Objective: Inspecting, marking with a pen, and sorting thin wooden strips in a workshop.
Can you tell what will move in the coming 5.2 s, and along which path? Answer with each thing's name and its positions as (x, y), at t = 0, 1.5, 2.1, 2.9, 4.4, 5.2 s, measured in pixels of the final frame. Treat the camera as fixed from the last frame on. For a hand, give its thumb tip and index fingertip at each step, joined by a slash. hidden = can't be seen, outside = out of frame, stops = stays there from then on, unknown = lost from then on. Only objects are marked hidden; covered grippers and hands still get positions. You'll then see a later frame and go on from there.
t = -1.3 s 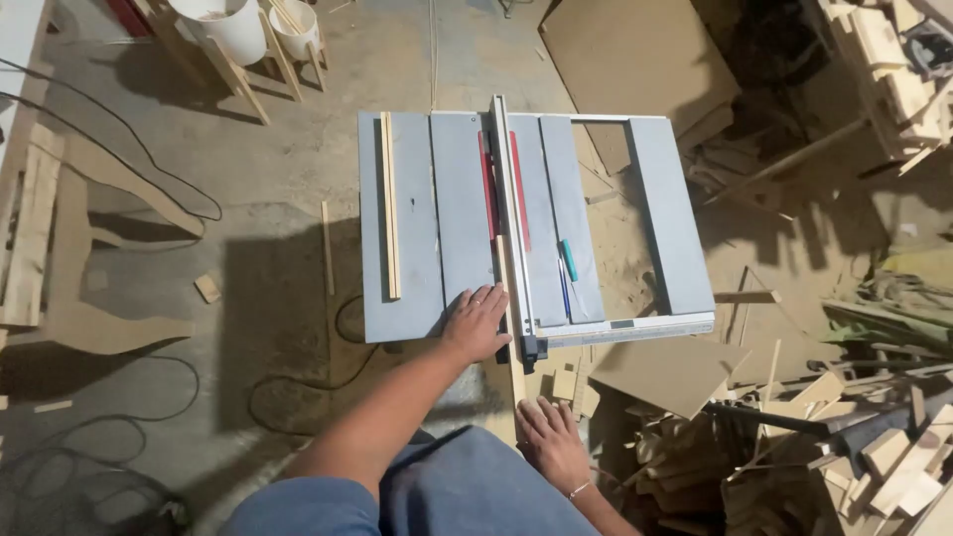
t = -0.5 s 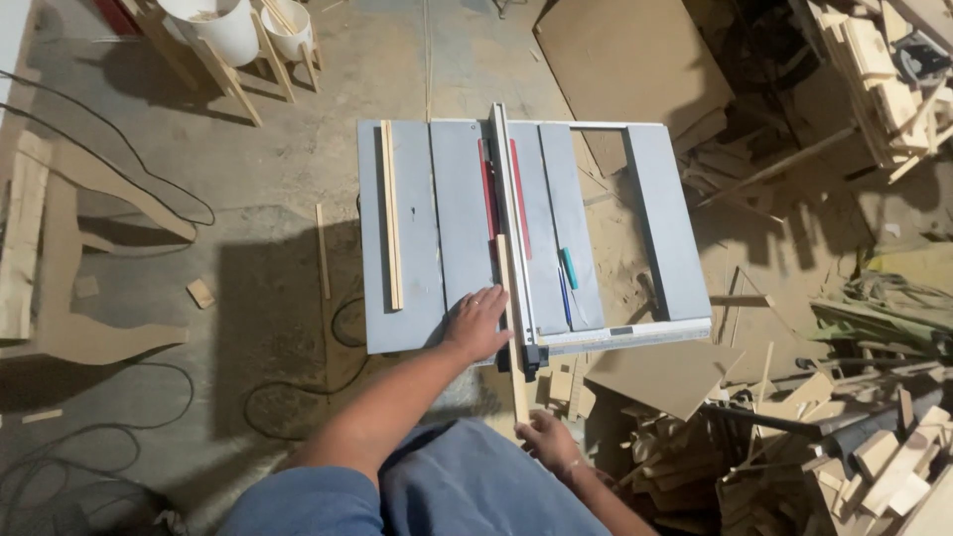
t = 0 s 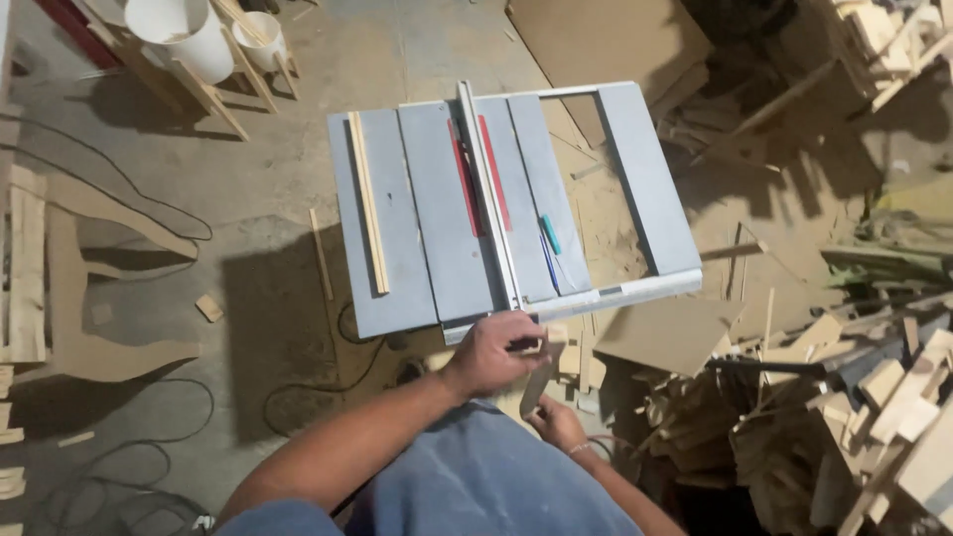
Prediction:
L-profile wooden strip: (539, 380) (554, 421) (545, 454) (539, 443) (500, 332) (499, 308)
left hand: (551, 356)/(551, 343) (578, 446)/(580, 433) (567, 480)/(594, 481) (546, 455)/(574, 465) (496, 334)/(492, 298) (500, 308)/(494, 268)
right hand: (526, 415)/(526, 404) (554, 431)/(563, 431) (551, 468)/(560, 464) (551, 476)/(559, 465) (517, 411)/(508, 415) (523, 410)/(508, 380)

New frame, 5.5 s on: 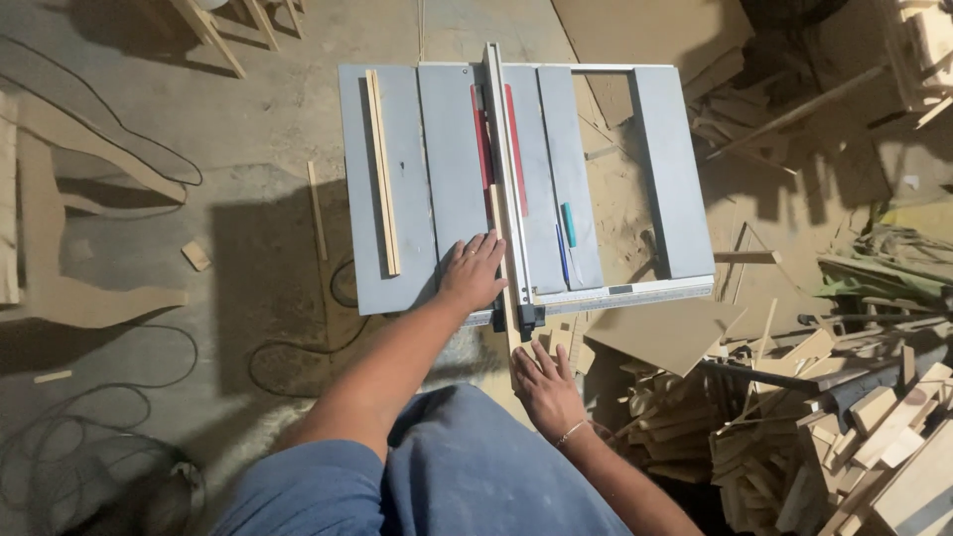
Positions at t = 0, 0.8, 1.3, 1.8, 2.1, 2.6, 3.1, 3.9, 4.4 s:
L-profile wooden strip: (505, 280) (499, 247) (495, 229) (491, 206) (487, 193) (484, 173) (483, 156) (478, 138) (471, 128)
left hand: (506, 281)/(504, 240) (501, 254)/(497, 217) (497, 232)/(494, 196) (492, 209)/(488, 174) (490, 196)/(486, 162) (487, 177)/(483, 144) (485, 161)/(482, 129) (475, 230)/(486, 186) (465, 230)/(482, 183)
right hand: (523, 387)/(510, 359) (512, 365)/(506, 333) (510, 344)/(504, 310) (503, 313)/(500, 295) (500, 298)/(497, 282) (499, 277)/(496, 267) (496, 262)/(493, 242) (490, 239)/(485, 223) (486, 224)/(477, 208)

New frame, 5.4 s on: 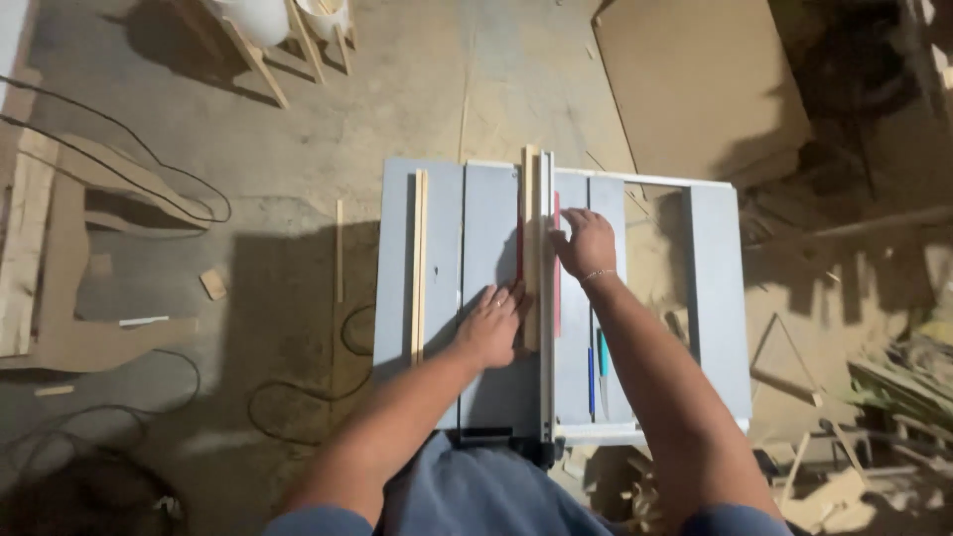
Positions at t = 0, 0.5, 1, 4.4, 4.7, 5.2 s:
L-profile wooden strip: (532, 247) (533, 240) (532, 235) (526, 149) (524, 201) (523, 303)
thin wooden offcut strip: hidden hidden hidden (519, 150) (514, 201) (500, 279)
left hand: (510, 348)/(512, 320) (530, 342)/(535, 288) (534, 321)/(537, 278) (520, 202)/(507, 175) (523, 238)/(526, 237) (516, 334)/(518, 331)
right hand: (553, 230)/(560, 214) (515, 162)/(544, 155) (524, 159)/(540, 161) unknown

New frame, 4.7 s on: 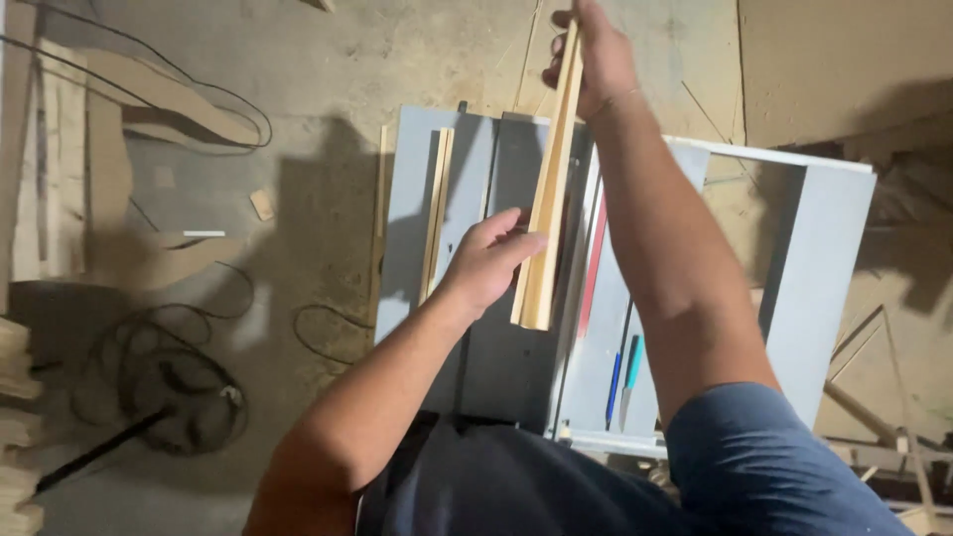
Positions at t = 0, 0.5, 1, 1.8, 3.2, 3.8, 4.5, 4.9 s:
L-profile wooden strip: (555, 179) (523, 325) (417, 430) (296, 358) (502, 524) outside outside outside
thin wooden offcut strip: (542, 179) (500, 289) (384, 402) (239, 318) (448, 354) (458, 376) stops
teal-handled knife: (630, 377) (630, 377) (630, 377) (630, 377) (630, 377) (630, 377) (630, 377) (686, 389)
left hand: (540, 237)/(548, 232) (504, 371)/(513, 358) (406, 477)/(416, 456) (300, 448)/(277, 379) (443, 381)/(444, 403) outside/(516, 525) outside outside
right hand: outside/(553, 22) (541, 121)/(521, 162) (443, 337)/(396, 282) (379, 398)/(387, 382) outside outside (652, 386)/(663, 383) (684, 415)/(679, 419)

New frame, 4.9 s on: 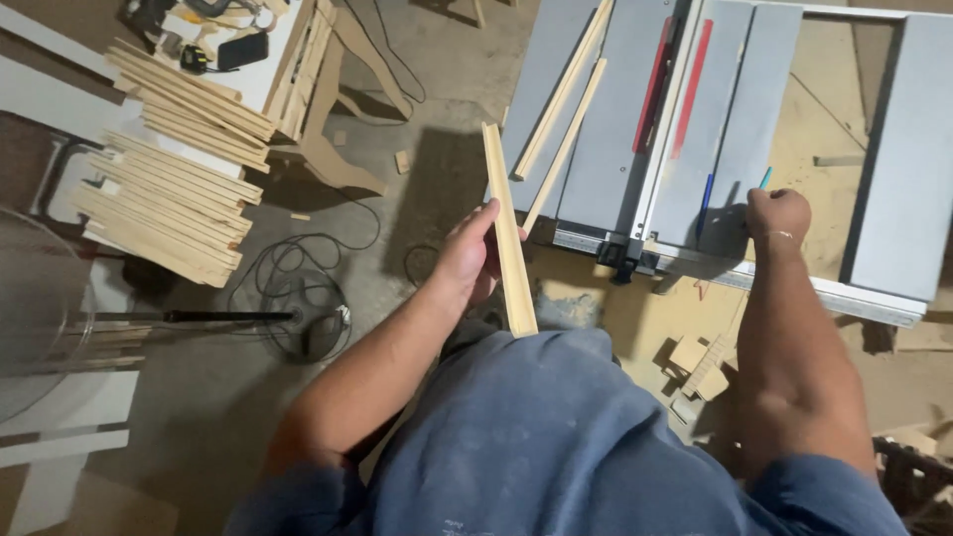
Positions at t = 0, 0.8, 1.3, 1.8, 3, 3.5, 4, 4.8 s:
L-profile wooden strip: (508, 231) (544, 214) (526, 240) (531, 245) (546, 223) (550, 210) (548, 216) (550, 234)
teal-handled knife: (761, 191) (668, 346) (652, 365) (667, 306) (627, 294) (607, 297) (636, 287) (638, 315)
left hand: (498, 201)/(506, 219) (504, 213)/(539, 218) (496, 233)/(532, 237) (491, 246)/(528, 247) (501, 230)/(532, 233) (510, 213)/(536, 220) (506, 224)/(537, 225) (495, 244)/(527, 241)
right hand: (757, 203)/(754, 214) (680, 336)/(638, 342) (603, 329)/(609, 316) (622, 263)/(635, 254) (575, 262)/(582, 259) (553, 268)/(560, 265) (576, 251)/(587, 242) (588, 246)/(581, 234)

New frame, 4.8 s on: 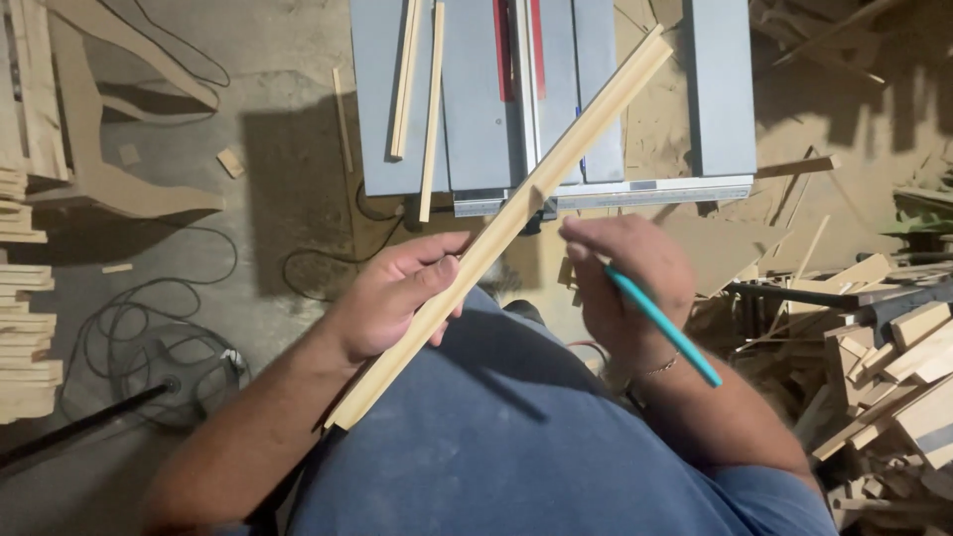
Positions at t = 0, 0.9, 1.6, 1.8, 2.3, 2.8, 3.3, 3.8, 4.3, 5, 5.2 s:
L-profile wooden strip: (502, 229) (509, 234) (502, 180) (452, 176) (427, 188) (368, 155) (374, 153) (352, 157) (306, 143) (387, 156) (430, 162)
teal-handled knife: (637, 296) (657, 292) (653, 221) (539, 317) (552, 275) (555, 301) (499, 205) (477, 301) (479, 372) (589, 243) (621, 132)
left hand: (448, 262)/(474, 242) (467, 260)/(493, 240) (450, 216)/(483, 198) (420, 186)/(458, 166) (394, 173)/(430, 151) (348, 215)/(400, 169) (363, 241)/(415, 235) (339, 222)/(378, 163) (282, 183)/(333, 120) (344, 154)/(420, 220) (396, 191)/(450, 188)
right hand: (568, 241)/(559, 230) (589, 225)/(574, 225) (577, 171)/(567, 168) (487, 263)/(470, 249) (476, 244)/(459, 243) (468, 255)/(444, 252) (413, 166)/(405, 134) (408, 262)/(388, 239) (420, 341)/(409, 338) (486, 238)/(474, 238) (538, 116)/(527, 111)

